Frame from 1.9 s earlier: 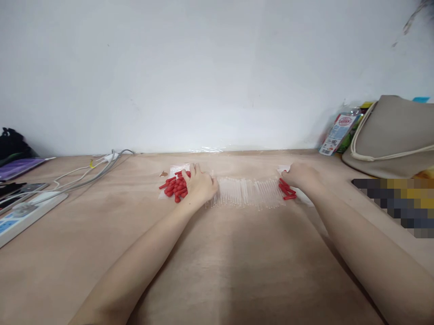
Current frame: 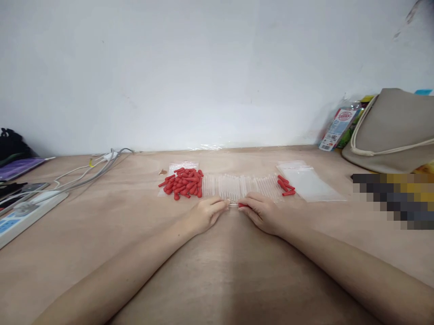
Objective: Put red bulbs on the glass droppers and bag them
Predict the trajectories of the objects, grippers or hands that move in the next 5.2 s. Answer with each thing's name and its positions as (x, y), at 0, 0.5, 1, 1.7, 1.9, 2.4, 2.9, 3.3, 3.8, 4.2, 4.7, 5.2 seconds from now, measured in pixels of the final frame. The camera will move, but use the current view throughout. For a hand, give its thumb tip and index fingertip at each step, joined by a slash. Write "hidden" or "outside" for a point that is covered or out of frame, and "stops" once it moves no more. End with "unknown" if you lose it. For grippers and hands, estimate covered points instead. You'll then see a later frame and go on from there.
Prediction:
red rubber bulb: (243, 205) (243, 205) (246, 200) (244, 205) (244, 204) (245, 199) (244, 191) (217, 175) (209, 179) stops
clear glass dropper tube: (231, 205) (231, 205) (230, 201) (229, 205) (229, 203) (229, 201) (227, 194) (208, 184) (207, 192) stops
red rubber bulb: (282, 185) (282, 185) (282, 185) (282, 185) (282, 185) (282, 185) (282, 185) hidden hidden hidden (280, 170) (252, 189)
left hand: (226, 209)/(233, 205) (228, 209)/(233, 205) (222, 204)/(225, 200) (224, 207)/(227, 203) (224, 206)/(227, 203) (224, 204)/(226, 201) (220, 198)/(223, 195) (206, 188)/(209, 187) (211, 194)/(212, 191) (215, 186)/(211, 188) (218, 180)/(211, 185) (220, 202)/(224, 198)
right hand: (242, 207)/(236, 207) (240, 207)/(238, 208) (242, 203)/(240, 200) (241, 208)/(239, 209) (240, 205)/(239, 206) (242, 202)/(242, 203) (243, 197)/(243, 190) (277, 173)/(280, 177) (279, 180)/(288, 186) (278, 179)/(284, 184) (277, 170)/(279, 174) (253, 191)/(255, 192)

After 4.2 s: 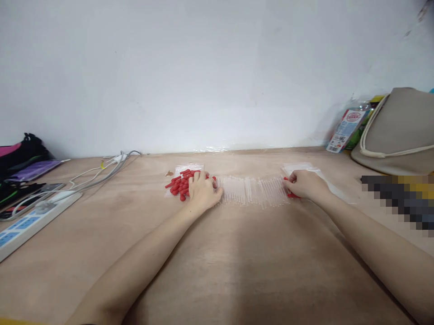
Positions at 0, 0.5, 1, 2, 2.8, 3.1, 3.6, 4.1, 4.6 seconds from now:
red rubber bulb: hidden (286, 172) (257, 190) (251, 200) (250, 207) (249, 209) (251, 199) (209, 178) (211, 178)
clear glass dropper tube: hidden hidden (233, 198) (236, 200) (238, 207) (238, 209) (237, 202) (204, 188) (210, 191)
left hand: (220, 187)/(216, 189) (223, 181)/(216, 187) (225, 203)/(229, 199) (224, 204)/(233, 199) (222, 208)/(238, 205) (226, 210)/(240, 207) (227, 208)/(239, 199) (205, 190)/(209, 189) (217, 192)/(218, 190)
right hand: (284, 181)/(290, 186) (282, 172)/(284, 176) (258, 193)/(260, 194) (250, 203)/(245, 202) (249, 211)/(246, 212) (247, 212)/(243, 213) (249, 202)/(246, 198) (273, 185)/(271, 185) (283, 184)/(289, 188)

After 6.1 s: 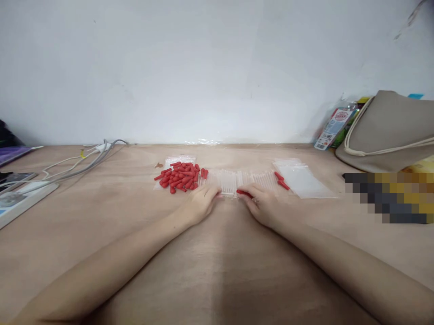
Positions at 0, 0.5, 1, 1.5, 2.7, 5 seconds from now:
red rubber bulb: (242, 191) (237, 196) (237, 196) (237, 198) (237, 201) hidden
left hand: (220, 194)/(220, 194) (218, 197)/(222, 195) (218, 198)/(222, 196) (218, 201)/(225, 198) (223, 204)/(225, 201) (221, 176)/(214, 177)
right hand: (242, 195)/(238, 192) (237, 199)/(233, 199) (235, 199)/(231, 199) (236, 200)/(233, 201) (234, 204)/(232, 204) unknown

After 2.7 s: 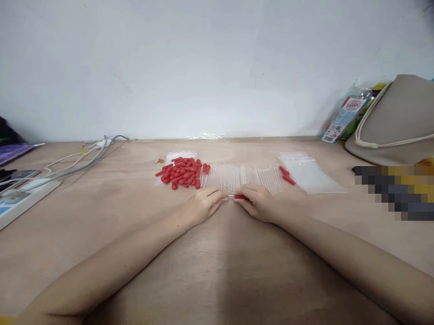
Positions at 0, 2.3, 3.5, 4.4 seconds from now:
red rubber bulb: (240, 197) hidden (208, 170) (208, 170)
red rubber bulb: (290, 180) hidden (245, 187) (243, 194)
left hand: (226, 200)/(228, 197) (223, 171)/(216, 172) (218, 190)/(223, 189) (215, 195)/(226, 195)

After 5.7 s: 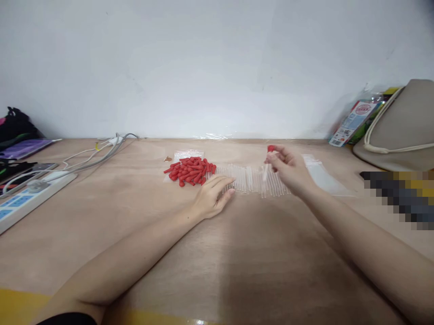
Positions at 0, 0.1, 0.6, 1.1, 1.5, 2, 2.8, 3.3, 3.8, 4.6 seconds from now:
red rubber bulb: (271, 149) (283, 149) (276, 170) stops
clear glass dropper tube: (267, 170) (285, 167) (291, 181) stops
red rubber bulb: (291, 172) (291, 172) (291, 172) (285, 161) (279, 164) (259, 174) (248, 191) (249, 193) (248, 195) (248, 191)
clear glass dropper tube: hidden hidden hidden hidden hidden (234, 176) (233, 190) (236, 192) (236, 195) (235, 190)
left hand: (232, 193)/(237, 181) (232, 191)/(236, 180) (230, 188)/(230, 182) (240, 171)/(229, 172) (235, 170)/(227, 171) (235, 168)/(230, 171) (222, 194)/(231, 190) (223, 195)/(236, 191) (228, 197)/(238, 193) (231, 192)/(235, 188)
right hand: (266, 157)/(267, 153) (277, 155)/(277, 152) (287, 171)/(294, 174) (284, 166)/(289, 172) (278, 167)/(285, 170) (260, 176)/(257, 175) (247, 194)/(241, 193) (245, 196)/(243, 196) (242, 198)/(243, 197) (246, 194)/(241, 191)

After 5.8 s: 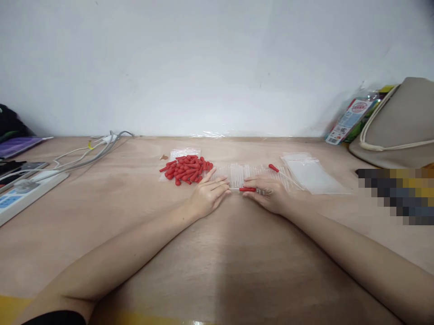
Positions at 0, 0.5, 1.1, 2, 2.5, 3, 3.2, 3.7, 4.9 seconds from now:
red rubber bulb: (273, 168) (273, 168) (273, 168) (279, 161) (283, 165) stops
red rubber bulb: (248, 190) (248, 184) (300, 154) (289, 165) stops
clear glass dropper tube: (232, 189) (231, 185) (306, 170) hidden hidden hidden hidden hidden (304, 179)
red rubber bulb: hidden hidden hidden hidden hidden hidden hidden (194, 161) (218, 193)
clear glass dropper tube: hidden hidden hidden hidden hidden hidden hidden (278, 162) (238, 202)
left hand: (229, 192)/(232, 190) (228, 189)/(232, 183) (228, 190)/(230, 180) (227, 190)/(228, 184) (227, 191)/(228, 185) (227, 191)/(228, 185) (223, 185)/(222, 180) (200, 162)/(196, 161) (224, 196)/(222, 196)
right hand: (246, 194)/(242, 188) (245, 188)/(242, 184) (296, 158)/(296, 160) (285, 170)/(295, 176) (289, 175)/(294, 176) unknown

